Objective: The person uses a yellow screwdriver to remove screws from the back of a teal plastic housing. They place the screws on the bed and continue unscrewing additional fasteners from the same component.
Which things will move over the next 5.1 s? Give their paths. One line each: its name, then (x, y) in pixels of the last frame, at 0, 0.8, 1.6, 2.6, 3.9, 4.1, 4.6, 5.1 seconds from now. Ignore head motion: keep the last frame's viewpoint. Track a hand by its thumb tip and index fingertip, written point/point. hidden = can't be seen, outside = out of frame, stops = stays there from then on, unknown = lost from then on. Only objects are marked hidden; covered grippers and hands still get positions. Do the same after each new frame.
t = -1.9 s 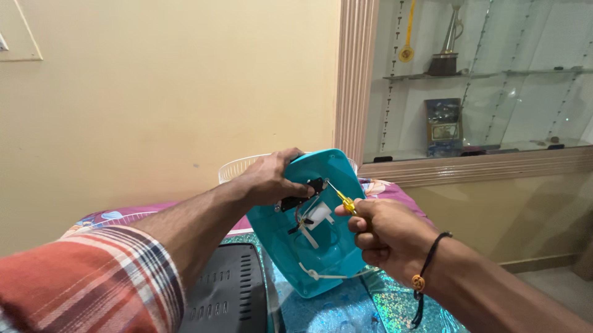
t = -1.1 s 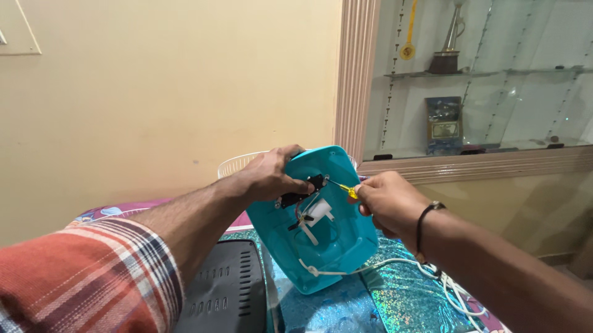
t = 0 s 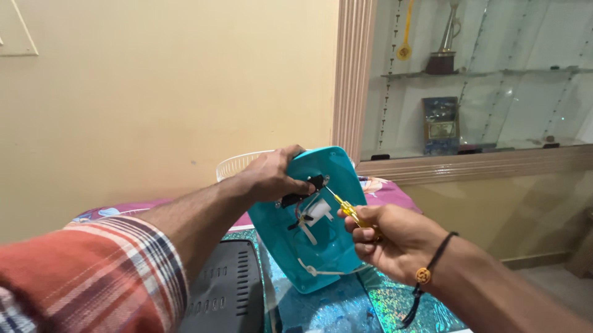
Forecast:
yellow screwdriver: (348, 209) (352, 205) (352, 205) (339, 190) (351, 203) (350, 199) (334, 184) (359, 190)
right hand: (360, 211)/(347, 217) (361, 201)/(342, 212) (359, 202)/(340, 211) (348, 200)/(352, 200) (361, 199)/(359, 219) (359, 195)/(361, 204) (349, 196)/(346, 198) (352, 196)/(351, 177)

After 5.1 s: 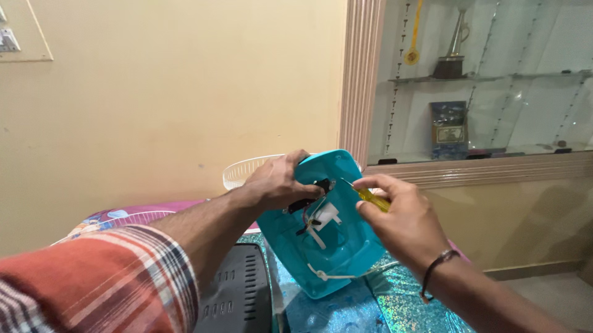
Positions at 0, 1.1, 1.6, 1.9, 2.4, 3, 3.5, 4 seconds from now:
yellow screwdriver: (367, 195) (359, 205) (353, 190) (358, 194) (367, 200) (367, 208) (364, 209) (360, 193)
left hand: (321, 194)/(306, 163) (323, 195)/(308, 163) (320, 194)/(307, 162) (320, 195)/(306, 165) (324, 195)/(308, 165) (327, 194)/(309, 162) (326, 195)/(312, 165) (315, 158)/(307, 161)
right hand: (360, 201)/(358, 183) (371, 200)/(356, 214) (354, 186)/(355, 188) (349, 203)/(343, 197) (364, 200)/(367, 199) (380, 201)/(366, 217) (377, 200)/(365, 217) (364, 184)/(369, 193)

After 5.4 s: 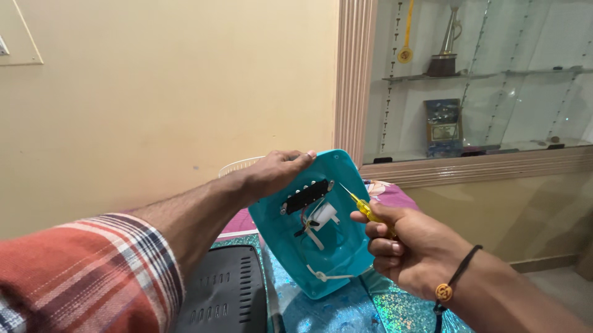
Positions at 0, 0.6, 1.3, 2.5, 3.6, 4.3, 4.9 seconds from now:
yellow screwdriver: (363, 207) (357, 206) (353, 187) (361, 207) (348, 198) (351, 193) (333, 188)
left hand: (312, 154)/(309, 159) (310, 155)/(308, 160) (308, 154)/(304, 160) (314, 153)/(306, 163) (310, 154)/(306, 158) (325, 178)/(296, 167) (311, 180)/(293, 162)
right hand: (377, 205)/(359, 219) (369, 203)/(352, 218) (358, 190)/(359, 193) (369, 202)/(346, 212) (355, 198)/(354, 216) (350, 199)/(347, 190) (355, 208)/(346, 192)

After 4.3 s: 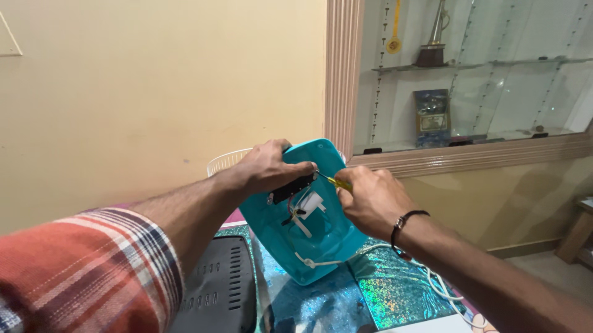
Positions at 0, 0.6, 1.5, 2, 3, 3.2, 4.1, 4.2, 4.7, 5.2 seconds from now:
yellow screwdriver: (340, 184) (322, 180) (342, 195) (340, 191) (336, 181) (329, 181) (354, 201) (353, 199) (341, 193) (340, 193)
left hand: (315, 169)/(287, 159) (301, 172)/(284, 154) (304, 178)/(287, 152) (304, 177)/(288, 154) (306, 177)/(290, 155) (305, 176)/(289, 156) (311, 177)/(288, 151) stops
right hand: (339, 190)/(337, 181) (344, 199)/(335, 183) (347, 190)/(335, 196) (342, 181)/(331, 193) (337, 184)/(337, 194) (342, 193)/(346, 195) (352, 200)/(359, 208) (362, 193)/(356, 206) (352, 187)/(331, 200) (350, 185)/(331, 199)

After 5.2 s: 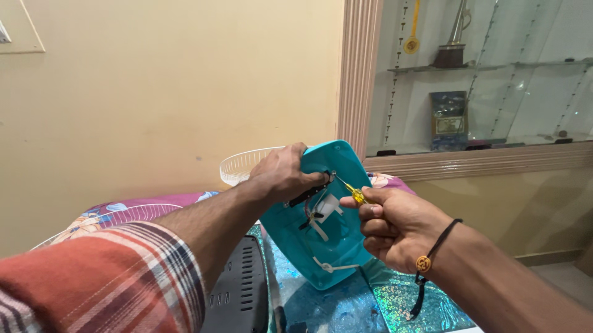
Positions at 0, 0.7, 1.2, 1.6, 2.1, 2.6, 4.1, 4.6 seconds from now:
yellow screwdriver: (358, 196) (352, 180) (353, 183) (355, 185) (368, 208) (364, 200) stops
right hand: (368, 188)/(347, 201) (356, 182)/(363, 190) (356, 190)/(355, 191) (359, 197)/(353, 181) (375, 205)/(360, 218) (371, 197)/(365, 208) stops

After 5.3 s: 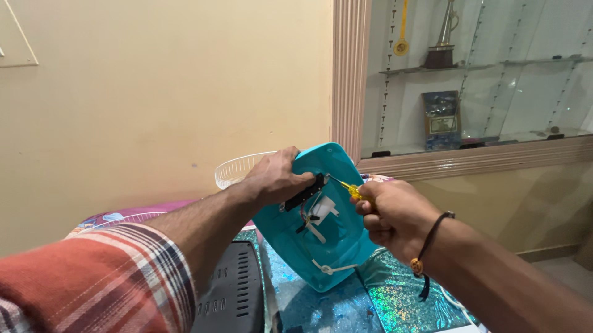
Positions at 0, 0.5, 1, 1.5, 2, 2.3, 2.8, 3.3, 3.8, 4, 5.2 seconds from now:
yellow screwdriver: (355, 191) (347, 187) (357, 194) (399, 252) (392, 282) stops
left hand: (313, 179)/(295, 161) (313, 179)/(294, 158) (312, 178)/(294, 159) (312, 176)/(294, 160) (310, 177)/(294, 160) (310, 177)/(295, 158) (311, 177)/(293, 157) (315, 177)/(299, 159) (317, 179)/(298, 161) (316, 178)/(299, 159) (314, 169)/(299, 145)
right hand: (364, 191)/(366, 199) (358, 196)/(364, 192) (360, 201)/(367, 192) (406, 262)/(411, 255) (402, 288)/(395, 278) (404, 292)/(391, 275) (343, 174)/(341, 185) (333, 170)/(329, 187) (334, 180)/(335, 183) (331, 179)/(331, 177) (404, 210)/(404, 211)

